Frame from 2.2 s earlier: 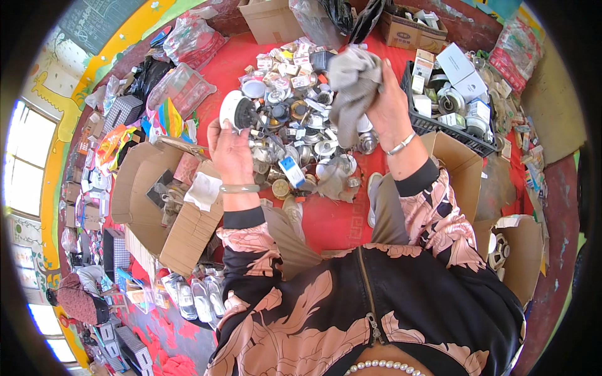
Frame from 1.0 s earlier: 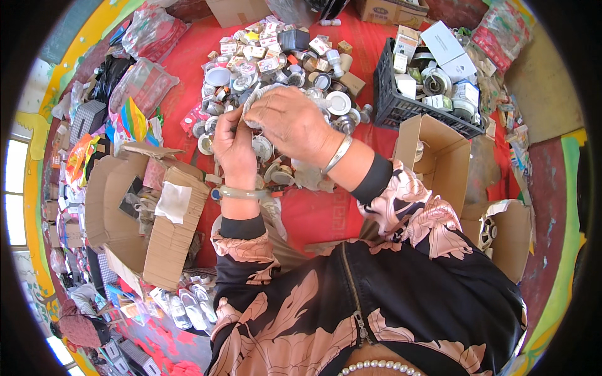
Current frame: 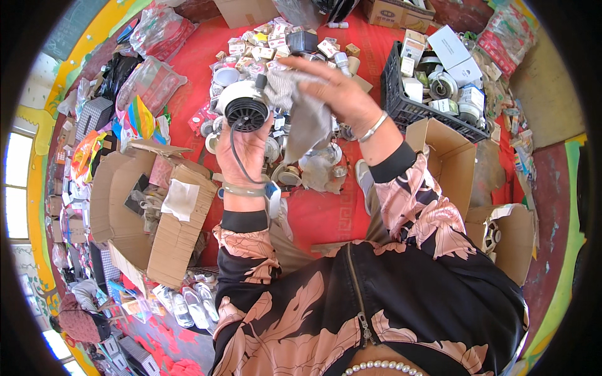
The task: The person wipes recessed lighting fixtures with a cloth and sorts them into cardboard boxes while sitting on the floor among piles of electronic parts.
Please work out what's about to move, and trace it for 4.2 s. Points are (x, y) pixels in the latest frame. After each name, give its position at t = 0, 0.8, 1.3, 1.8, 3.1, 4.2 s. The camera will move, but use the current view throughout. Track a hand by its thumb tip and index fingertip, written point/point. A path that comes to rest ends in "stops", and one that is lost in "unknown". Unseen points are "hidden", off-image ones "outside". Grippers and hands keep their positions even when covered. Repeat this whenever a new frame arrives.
white recessed downlight with black heat sink and wired driver: (245, 106) (259, 106) (287, 127) (257, 106) (262, 115) (271, 120)
gray wiping cloth: (301, 111) (303, 120) (311, 119) (291, 117) (299, 120) (316, 120)
left hand: (225, 118)/(239, 98) (246, 111)/(246, 99) (288, 121)/(283, 112) (238, 107)/(254, 99) (245, 113)/(253, 101) (281, 130)/(265, 113)
right hand: (304, 81)/(288, 65) (288, 101)/(277, 86) (295, 104)/(283, 93) (283, 102)/(278, 85) (283, 107)/(279, 93) (302, 103)/(290, 88)

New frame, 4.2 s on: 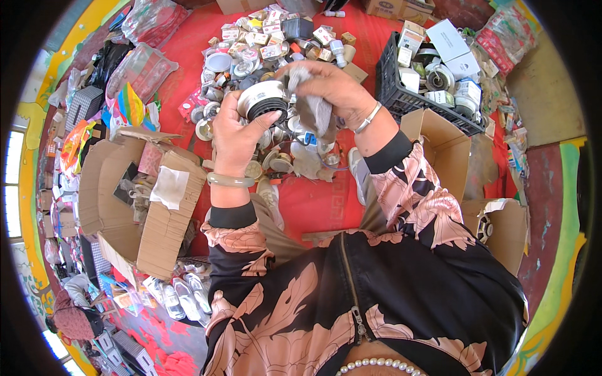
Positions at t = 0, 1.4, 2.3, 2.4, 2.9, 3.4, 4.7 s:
white recessed downlight with black heat sink and wired driver: (264, 102) (249, 99) (266, 119) (252, 113) (255, 114) (254, 116) (263, 113)
gray wiping cloth: (311, 103) (302, 88) (269, 107) (269, 106) (275, 123) (295, 129) (281, 120)
left hand: (275, 113)/(259, 95) (213, 116)/(245, 77) (234, 99)/(253, 85) (216, 101)/(235, 84) (240, 101)/(237, 86) (223, 106)/(234, 89) (236, 100)/(248, 89)
right hand: (297, 85)/(285, 71) (296, 64)/(297, 50) (274, 97)/(258, 91) (274, 99)/(261, 92) (268, 111)/(257, 106) (290, 79)/(286, 69) (270, 100)/(262, 93)

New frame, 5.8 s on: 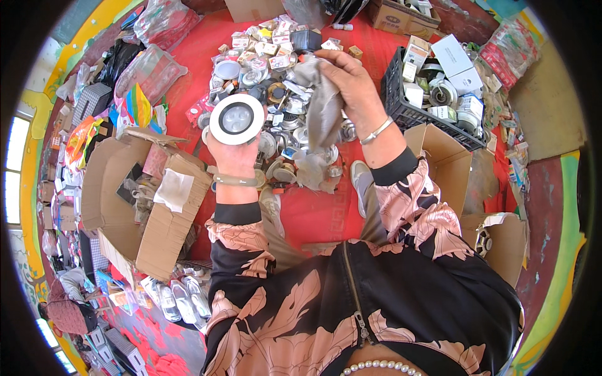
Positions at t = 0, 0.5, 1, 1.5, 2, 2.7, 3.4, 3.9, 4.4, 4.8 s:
white recessed downlight with black heat sink and wired driver: (237, 119) (239, 118) (238, 111) (253, 100) (262, 102) (263, 102) (261, 100) (241, 101) (289, 92) (284, 114)
gray wiping cloth: (321, 102) (298, 154) (310, 122) (277, 112) (296, 123) (293, 119) (296, 118) (304, 103) (326, 114) (316, 125)
left hand: (213, 112)/(231, 96) (212, 114)/(225, 99) (216, 111)/(232, 100) (243, 99)/(252, 92) (276, 111)/(263, 91) (277, 111)/(266, 94) (267, 107)/(260, 93) (219, 103)/(249, 95) (249, 100)/(254, 97) (271, 107)/(281, 101)
right hand: (320, 66)/(315, 56) (289, 113)/(274, 109) (303, 77)/(293, 83) (293, 100)/(286, 74) (296, 107)/(287, 92) (305, 103)/(291, 85) (309, 93)/(299, 74) (311, 79)/(303, 61) (314, 79)/(304, 70) (298, 89)/(291, 85)

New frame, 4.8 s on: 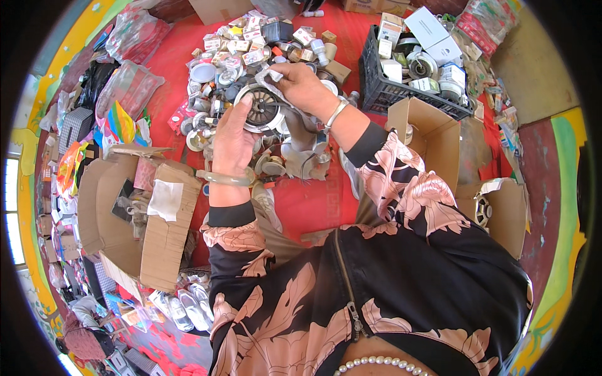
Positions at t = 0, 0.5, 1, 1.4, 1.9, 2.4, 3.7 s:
white recessed downlight with black heat sink and wired driver: (259, 106) (214, 110) (222, 103) (198, 119) (233, 102) (243, 99) hidden
gray wiping cloth: (293, 113) (352, 52) (240, 115) (221, 132) (249, 149) (264, 151) (229, 262)
left hand: (245, 101)/(254, 94) (194, 109)/(205, 101) (203, 107)/(215, 97) (180, 122)/(203, 102) (208, 104)/(226, 93) (215, 103)/(241, 94) (200, 249)/(202, 240)
right hand: (270, 79)/(262, 77) (375, 27)/(366, 19) (252, 99)/(241, 85) (237, 129)/(228, 122) (300, 91)/(295, 66) (308, 100)/(298, 101) (462, 118)/(453, 115)

